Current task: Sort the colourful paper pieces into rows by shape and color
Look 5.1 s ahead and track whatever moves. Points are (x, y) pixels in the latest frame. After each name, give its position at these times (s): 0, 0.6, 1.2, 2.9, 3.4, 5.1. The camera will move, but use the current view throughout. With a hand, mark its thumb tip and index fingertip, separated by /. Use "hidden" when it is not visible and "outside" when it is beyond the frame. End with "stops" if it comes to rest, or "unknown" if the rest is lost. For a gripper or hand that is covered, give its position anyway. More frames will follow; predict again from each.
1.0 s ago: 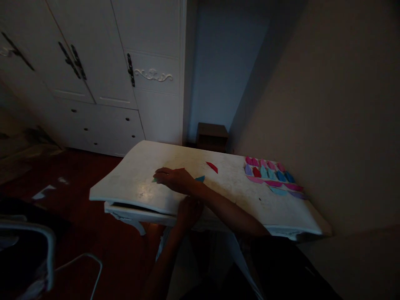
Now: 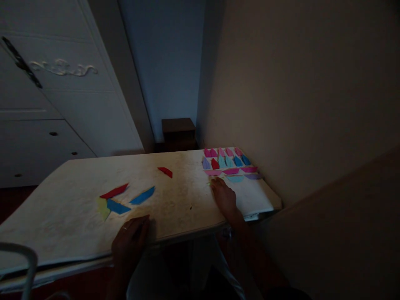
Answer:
blue paper boat: (118, 207) (118, 207) (118, 207) (118, 207) (121, 206) (259, 183)
yellow paper boat: (102, 208) (102, 208) (102, 208) (78, 214) (82, 215) (82, 215)
left hand: (147, 223)/(148, 216) (149, 218)/(148, 214) (149, 219)/(148, 215) (86, 223)/(90, 214) (114, 215)/(118, 207) (257, 187)/(255, 182)
right hand: (214, 186)/(211, 181) (213, 192)/(212, 184) (214, 191)/(215, 184) (217, 201)/(217, 202) (216, 202)/(217, 203) (215, 206)/(211, 202)

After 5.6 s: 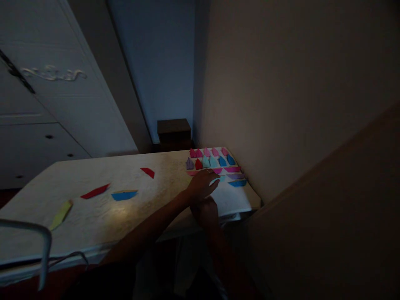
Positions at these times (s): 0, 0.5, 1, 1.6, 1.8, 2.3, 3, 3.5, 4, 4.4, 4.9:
blue paper boat: (124, 196) (124, 196) (123, 198) (163, 189) (189, 193) (215, 190) (216, 185) stops
yellow paper boat: (61, 215) (61, 215) (61, 215) (61, 215) (61, 215) (61, 215) (61, 215) (61, 213) (62, 211) (70, 210) (166, 194)
left hand: (219, 181)/(219, 180) (142, 213)/(146, 213) (122, 222)/(127, 220) (120, 221)/(125, 220) (120, 221)/(126, 219) (122, 221)/(127, 217) (122, 221)/(127, 218) (77, 210)/(78, 204) (58, 220)/(59, 213) (70, 216)/(71, 206) (161, 199)/(164, 192)
right hand: (192, 203)/(192, 209) (174, 192)/(177, 206) (119, 205)/(124, 196) (161, 194)/(160, 188) (189, 197)/(187, 190) (217, 196)/(212, 189) (209, 196)/(210, 187) (170, 206)/(171, 204) (172, 208)/(171, 207) stops

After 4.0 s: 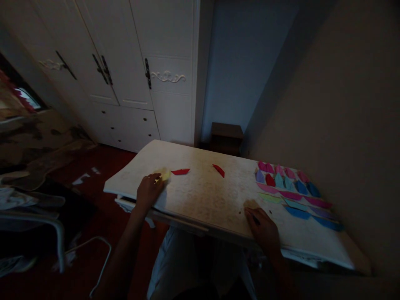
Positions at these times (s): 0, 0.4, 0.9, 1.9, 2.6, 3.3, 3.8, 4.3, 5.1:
yellow paper boat: (164, 176) (178, 178) (248, 197) (275, 205) (272, 205) stops
red paper boat: (219, 170) (219, 170) (219, 170) (219, 170) (219, 170) (215, 169) (249, 185) (273, 202) (314, 231)
left hand: (163, 181)/(162, 176) (178, 183)/(178, 176) (241, 199)/(246, 193) (270, 209)/(274, 203) (212, 198)/(214, 197) (205, 196)/(207, 196) (206, 196)/(207, 197) (210, 197)/(208, 195) (209, 197)/(206, 195)
right hand: (248, 212)/(243, 210) (248, 212)/(243, 210) (249, 212)/(243, 213) (250, 222)/(249, 231) (244, 204)/(239, 203) (215, 171)/(216, 170) (249, 186)/(250, 180) unknown

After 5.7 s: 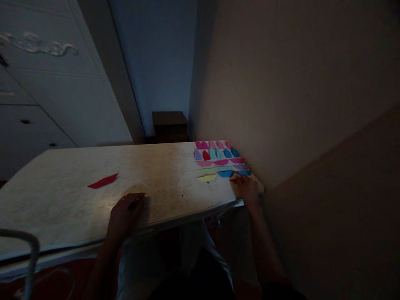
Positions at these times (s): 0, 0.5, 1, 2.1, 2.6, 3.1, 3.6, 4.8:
red paper boat: (103, 181) (103, 181) (106, 182) (208, 181) (223, 185) (224, 183) (220, 182) (220, 182)
left hand: (144, 199)/(144, 196) (130, 198)/(132, 195) (104, 187)/(102, 181) (205, 186)/(205, 182) (222, 189)/(219, 187) (224, 185)/(222, 182) (221, 181)/(220, 173) (155, 194)/(159, 194)
right hand: (238, 177)/(238, 179) (194, 195)/(190, 193) (184, 197)/(184, 200) (184, 214)/(185, 215) (187, 220)/(187, 221) (186, 220)/(187, 222) (187, 218)/(186, 217) (164, 191)/(163, 196)

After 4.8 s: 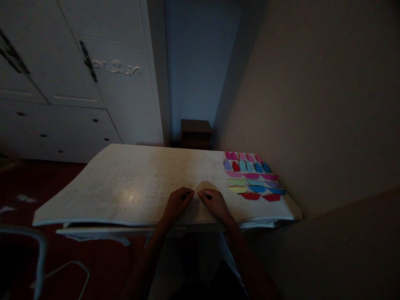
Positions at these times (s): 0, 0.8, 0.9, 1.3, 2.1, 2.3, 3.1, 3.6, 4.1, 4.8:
right hand: (199, 193)/(197, 197) (199, 195)/(197, 197) (199, 195)/(197, 197) (199, 195)/(197, 197) (199, 196)/(197, 198) (199, 196)/(197, 198) (200, 195)/(197, 197) (201, 195)/(197, 196) (200, 195)/(198, 197) (212, 201)/(207, 191)

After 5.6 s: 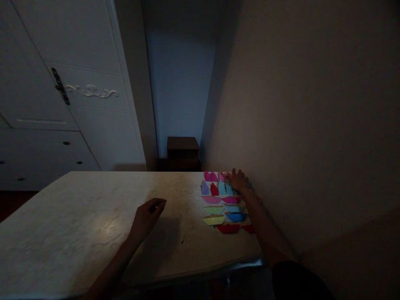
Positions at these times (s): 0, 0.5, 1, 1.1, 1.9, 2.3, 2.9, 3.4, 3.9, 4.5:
light green paper boat: (213, 211) (213, 211) (213, 211) (213, 211) (213, 211) (213, 211) (203, 222) (193, 232) hidden hidden
blue paper boat: (236, 217) (236, 217) (236, 217) (236, 217) (236, 217) (236, 217) (229, 212) hidden hidden hidden
yellow paper boat: (214, 221) (214, 221) (214, 221) (214, 221) (214, 221) (214, 221) (209, 221) (212, 227) (190, 228) (159, 235)
red paper boat: (228, 228) (228, 228) (228, 228) (228, 228) (228, 228) (228, 228) (228, 227) (223, 231) (202, 229) hidden
bunch of colourful folded paper pieces: (221, 188) (225, 189) (228, 190) (227, 192) (217, 196) (216, 196) (211, 199) (194, 201) (171, 202) (126, 209)
left hand: (166, 202)/(167, 203) (222, 180)/(219, 170) (228, 190)/(225, 182) (226, 192)/(224, 184) (203, 194)/(199, 184) (230, 184)/(227, 175) (219, 186)/(222, 183) (193, 193)/(190, 180) (177, 219)/(172, 192) (129, 215)/(117, 201)
right hand: (227, 175)/(234, 169) (224, 179)/(230, 172) (230, 185)/(235, 179) (228, 185)/(234, 179) (241, 197)/(249, 190) (234, 199)/(241, 191) (220, 193)/(225, 183) (198, 197)/(200, 186) (182, 194)/(185, 186) (148, 198)/(154, 192)

